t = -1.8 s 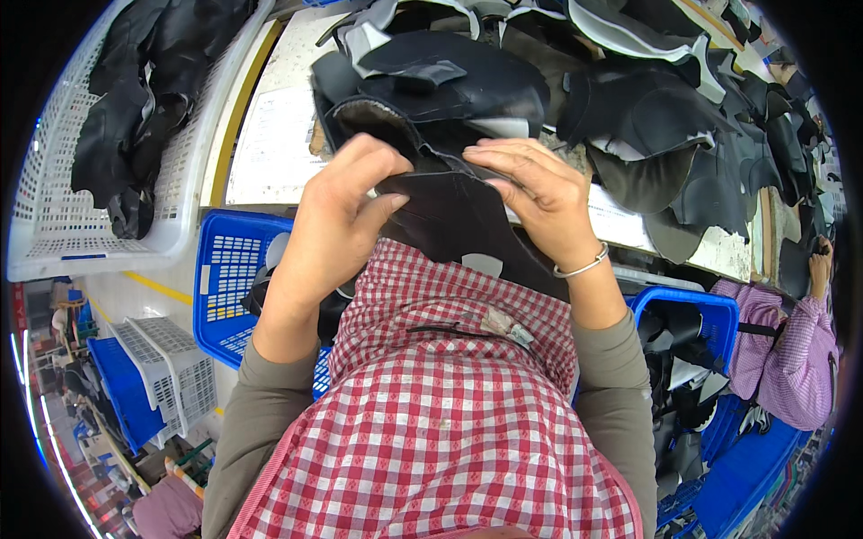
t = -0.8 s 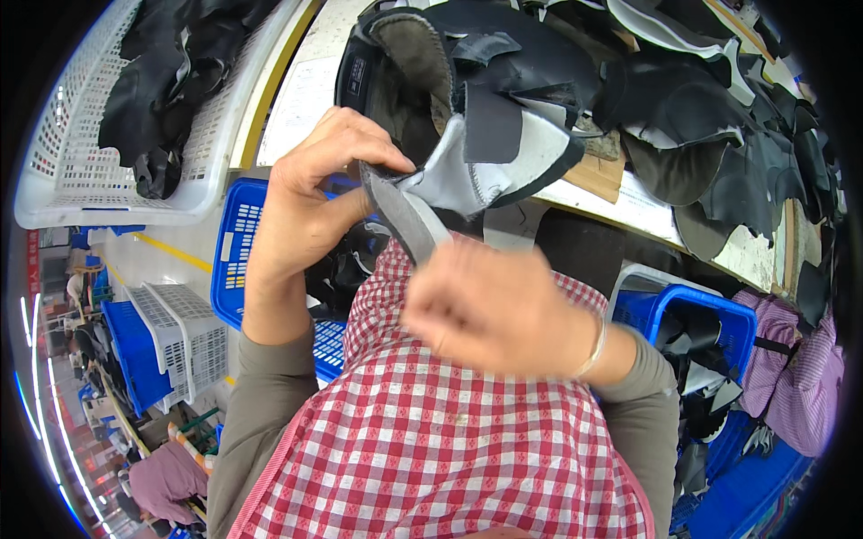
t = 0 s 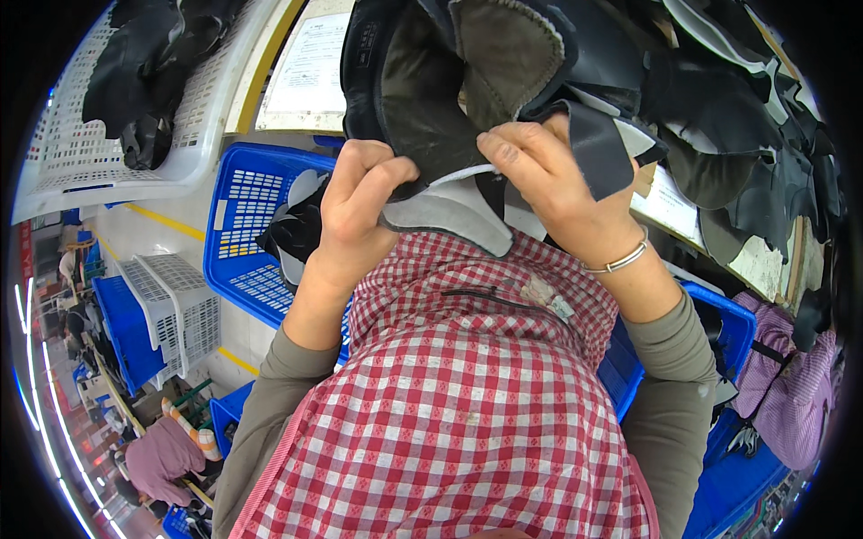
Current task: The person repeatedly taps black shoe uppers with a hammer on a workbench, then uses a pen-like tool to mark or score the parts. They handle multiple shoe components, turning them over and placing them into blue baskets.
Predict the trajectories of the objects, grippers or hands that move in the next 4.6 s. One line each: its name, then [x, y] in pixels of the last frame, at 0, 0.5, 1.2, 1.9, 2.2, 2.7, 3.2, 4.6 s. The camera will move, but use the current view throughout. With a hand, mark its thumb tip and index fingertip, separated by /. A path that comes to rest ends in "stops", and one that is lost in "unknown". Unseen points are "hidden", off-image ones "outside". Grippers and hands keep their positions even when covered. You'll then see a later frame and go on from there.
black shoe upper: [465, 121] [472, 126] [506, 72] [729, 140] [684, 125] [639, 114] [700, 118] [558, 279]
left hand: [401, 191]/[412, 170] [425, 210]/[420, 178] [390, 143]/[427, 117] [684, 229]/[726, 233] [651, 220]/[673, 232] [607, 200]/[632, 202] [694, 272]/[736, 291] [505, 134]/[508, 166]
right hand: [513, 158]/[490, 135] [508, 188]/[484, 166] [500, 140]/[509, 132] [725, 215]/[715, 183] [698, 204]/[685, 179] [695, 190]/[677, 160] [739, 196]/[725, 184] [617, 312]/[620, 308]

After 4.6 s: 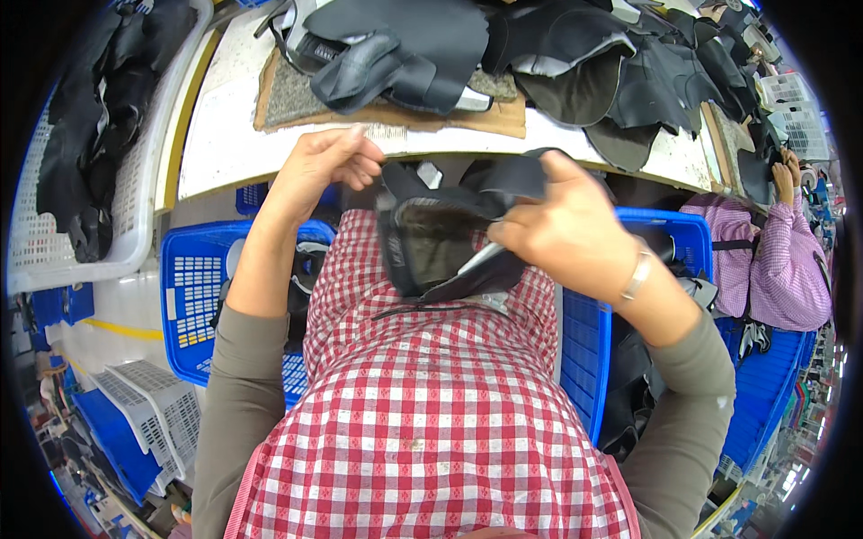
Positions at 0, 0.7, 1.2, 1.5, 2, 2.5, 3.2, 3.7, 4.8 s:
black shoe upper: [452, 236] [445, 248] [455, 236] [461, 229] [455, 226] [464, 257] [462, 263] [462, 262] [439, 258]
left hand: [361, 130]/[379, 159] [414, 225]/[422, 194] [424, 251]/[426, 243] [360, 249]/[379, 238] [411, 226]/[423, 203] [459, 242]/[467, 235] [451, 247]/[471, 234] [453, 246]/[470, 233] [404, 224]/[425, 216]
right hand: [523, 241]/[524, 237] [494, 264]/[492, 259] [498, 273]/[498, 265] [499, 276]/[491, 267] [492, 252]/[485, 248] [481, 259]/[496, 242] [478, 254]/[494, 250] [477, 253]/[493, 251] [466, 270]/[476, 257]

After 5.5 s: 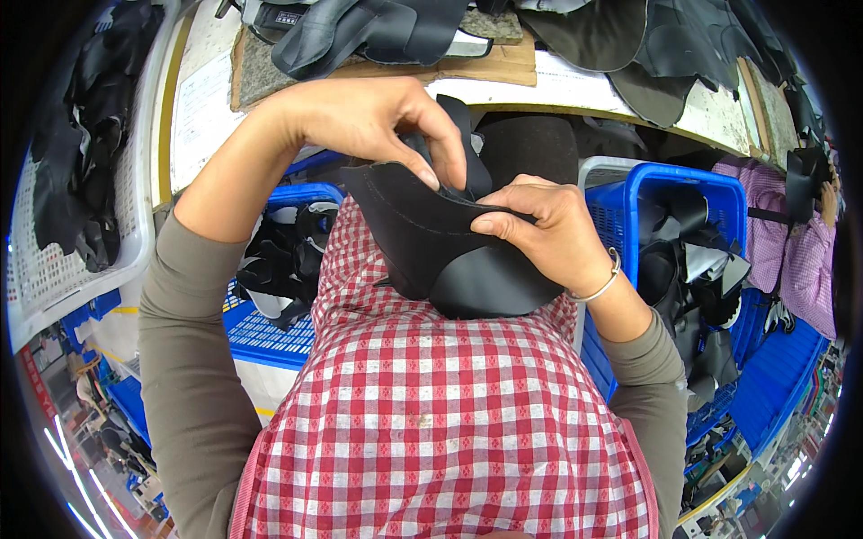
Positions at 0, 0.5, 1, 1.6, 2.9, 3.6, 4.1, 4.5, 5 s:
black shoe upper: [452, 236] [452, 229] [438, 226] [430, 224] [431, 220] [433, 221] [435, 200] [422, 205] [197, 172]
left hand: [431, 194]/[454, 182] [458, 197]/[465, 193] [443, 188]/[451, 188] [416, 181]/[440, 171] [406, 204]/[402, 164] [416, 190]/[421, 159] [393, 186]/[373, 190] [389, 172]/[373, 175] [221, 75]/[247, 75]
right hand: [473, 228]/[479, 209] [474, 221]/[482, 203] [455, 221]/[461, 205] [438, 216]/[444, 202] [434, 199]/[458, 187] [436, 196]/[456, 192] [427, 223]/[454, 204] [409, 196]/[437, 185] [451, 156]/[454, 53]

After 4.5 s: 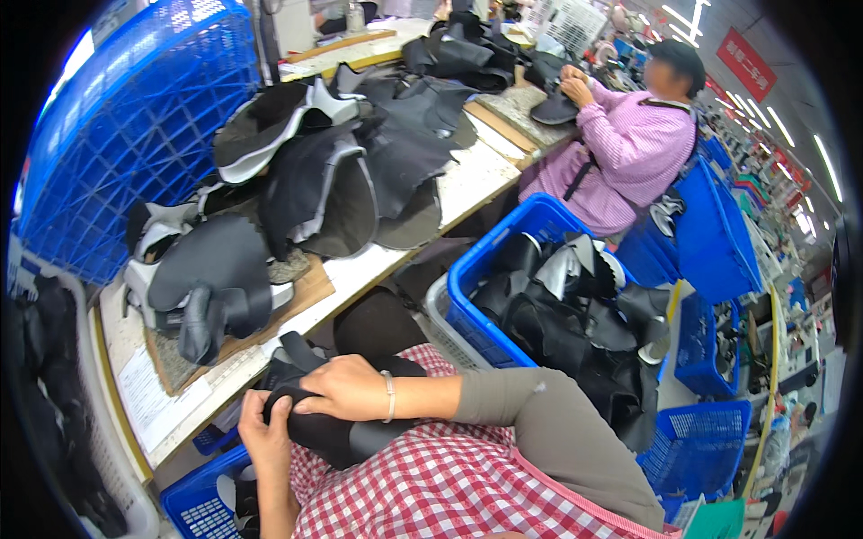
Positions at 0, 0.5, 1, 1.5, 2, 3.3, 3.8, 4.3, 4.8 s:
black shoe upper: [317, 411] [166, 445] [325, 392] [315, 382] [311, 375] [284, 405] [311, 377] [316, 377] [336, 379]
left hand: [285, 401]/[277, 408] [149, 369]/[166, 366] [282, 445]/[261, 388] [286, 377]/[262, 345] [316, 421]/[296, 395] [293, 448]/[285, 439] [331, 410]/[323, 368] [291, 360]/[276, 334] [350, 419]/[355, 399]
right hand: [304, 410]/[318, 394] [293, 378]/[260, 325] [341, 370]/[316, 352] [372, 372]/[359, 353] [347, 348]/[346, 319] [369, 414]/[333, 403] [388, 374]/[374, 361] [348, 377]/[341, 372] [345, 370]/[344, 363]

